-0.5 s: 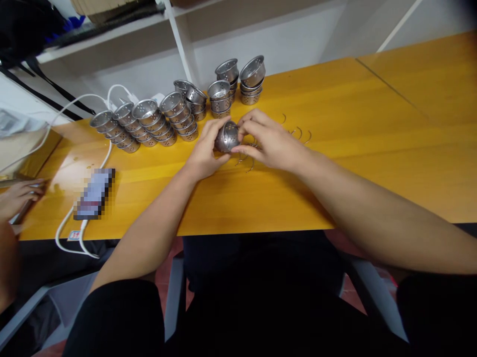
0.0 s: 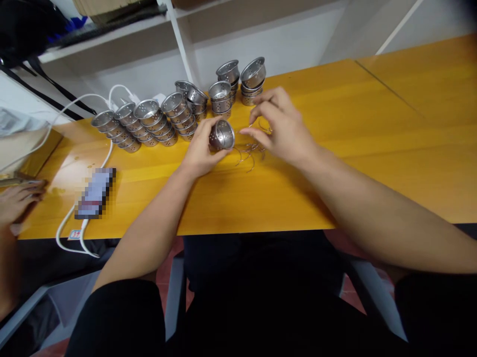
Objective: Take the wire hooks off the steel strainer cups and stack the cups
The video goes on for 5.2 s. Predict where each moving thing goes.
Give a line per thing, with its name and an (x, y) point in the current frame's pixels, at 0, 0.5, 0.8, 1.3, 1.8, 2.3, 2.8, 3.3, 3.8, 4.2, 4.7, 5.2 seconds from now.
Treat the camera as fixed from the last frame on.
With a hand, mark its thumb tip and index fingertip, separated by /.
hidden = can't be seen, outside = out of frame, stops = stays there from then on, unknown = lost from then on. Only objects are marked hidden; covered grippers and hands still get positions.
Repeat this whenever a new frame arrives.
steel strainer cup: (221, 136) (211, 130) (214, 132) (217, 131) (218, 133) (216, 131) (214, 127) stops
steel strainer cup: (220, 92) (220, 92) (220, 92) (220, 92) (220, 92) (220, 92) (221, 94) (222, 95) (223, 107) (225, 134) (228, 139) (226, 141)
left hand: (234, 151)/(223, 118) (218, 141)/(204, 121) (218, 143)/(205, 124) (220, 145)/(212, 120) (222, 144)/(214, 122) (219, 143)/(210, 117) (213, 144)/(209, 137) (219, 144)/(217, 147) (231, 140)/(213, 108) (233, 151)/(228, 118) (241, 159)/(229, 124) (238, 158)/(232, 126)
right hand: (239, 134)/(244, 128) (249, 147)/(253, 140) (233, 154)/(223, 134) (226, 160)/(214, 139) (227, 157)/(214, 139) (231, 152)/(217, 134) (233, 98)/(223, 94) (230, 101)/(223, 103) (227, 129)/(231, 127) (227, 148)/(234, 144) (232, 151)/(239, 146) (226, 152)/(242, 148)

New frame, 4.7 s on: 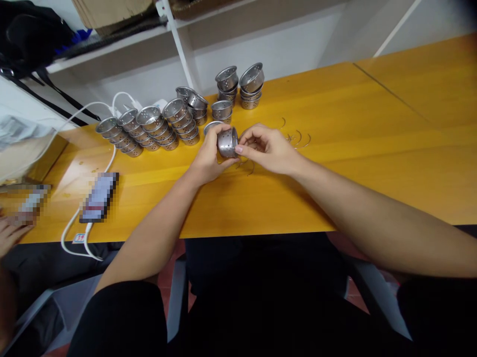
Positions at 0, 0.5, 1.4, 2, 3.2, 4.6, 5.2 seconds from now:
steel strainer cup: (227, 143) (226, 145) (221, 135) (218, 130) (220, 134) (214, 122) (214, 122)
steel strainer cup: (221, 110) (221, 110) (221, 110) (221, 110) (221, 110) (227, 104) (227, 141)
right hand: (231, 155)/(239, 149) (226, 156)/(241, 151) (236, 152)/(230, 128) (231, 156)/(224, 124) (230, 154)/(220, 135) (220, 114)/(233, 110) (238, 157)/(231, 154)

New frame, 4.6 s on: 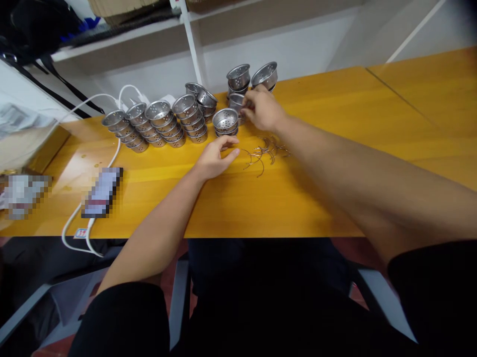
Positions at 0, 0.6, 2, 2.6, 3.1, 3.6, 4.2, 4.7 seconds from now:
steel strainer cup: (236, 102) (236, 139) (236, 144) (235, 148) (220, 124) (214, 122) (215, 118) (224, 122)
left hand: (238, 154)/(238, 144) (247, 157)/(235, 118) (244, 164)/(240, 129) (241, 166)/(239, 136) (232, 139)/(218, 111) (217, 130)/(214, 118) (221, 134)/(209, 110) (226, 138)/(217, 117)
right hand: (229, 111)/(242, 109) (247, 157)/(239, 153) (238, 157)/(249, 150) (238, 163)/(248, 155) (255, 147)/(265, 142) (243, 154)/(245, 114) (238, 152)/(235, 123) (242, 152)/(235, 117)

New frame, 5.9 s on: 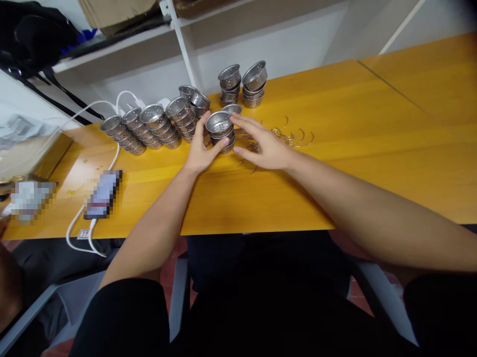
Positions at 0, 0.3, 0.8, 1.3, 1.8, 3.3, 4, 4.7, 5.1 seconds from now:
steel strainer cup: (219, 124) (211, 116) stops
steel strainer cup: (233, 110) (233, 110) (233, 110) (233, 110) (233, 115) (230, 141) (231, 140) (218, 117) (212, 105)
left hand: (224, 143)/(210, 111) (221, 138)/(204, 119) (220, 140)/(208, 136) (227, 143)/(221, 146) (231, 150)/(231, 145) (233, 165)/(233, 130) (235, 155)/(228, 133) (239, 156)/(237, 138) (240, 153)/(236, 131)
right hand: (229, 156)/(221, 119) (234, 149)/(232, 113) (233, 159)/(224, 133) (236, 153)/(229, 139) (234, 128)/(229, 116) (235, 155)/(244, 151) (249, 149)/(240, 130) unknown

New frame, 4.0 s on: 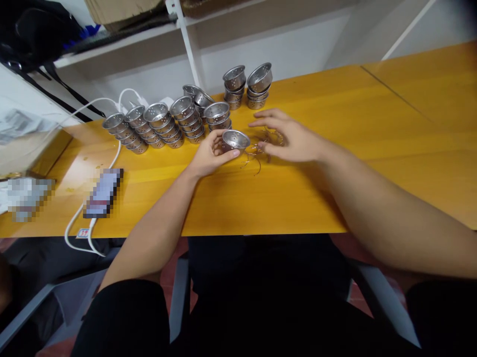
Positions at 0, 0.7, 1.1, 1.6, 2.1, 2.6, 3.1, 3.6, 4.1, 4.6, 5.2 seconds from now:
steel strainer cup: (236, 141) (223, 118) (217, 105) (209, 101) stops
steel strainer cup: (202, 98) (202, 98) (202, 98) (202, 98) (202, 98) (208, 97) (250, 106) (313, 97) (312, 96) (312, 96) (315, 90)
short stack of steel strainer cups: hidden hidden hidden hidden hidden hidden (244, 122) (298, 115) (299, 113) stops
left hand: (239, 156)/(231, 133) (243, 157)/(240, 139) (244, 154)/(240, 132) (242, 152)/(237, 136) (242, 158)/(243, 149) (242, 159)/(243, 151) (240, 159)/(241, 150) (239, 158)/(239, 150) (237, 157)/(236, 147) (232, 152)/(230, 143) (228, 148)/(226, 140)

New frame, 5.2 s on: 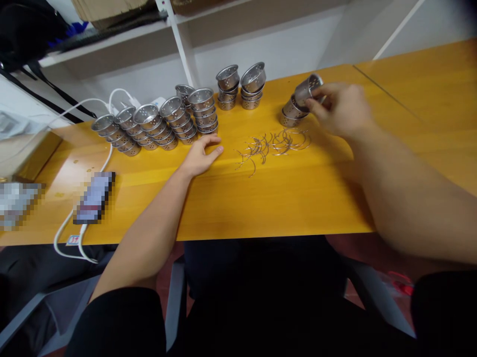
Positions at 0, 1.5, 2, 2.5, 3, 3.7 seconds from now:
steel strainer cup: (308, 90) (227, 148) (228, 141) (241, 121) (237, 128) (237, 128)
left hand: (223, 149)/(220, 141) (234, 163)/(229, 136) (233, 154)/(224, 132) (229, 153)/(226, 139) (227, 155)/(230, 147) (233, 163)/(234, 153)
right hand: (308, 105)/(302, 103) (235, 151)/(242, 148) (242, 157)/(238, 146) (243, 132)/(242, 135) (230, 73)/(219, 77) (201, 102)/(196, 104)

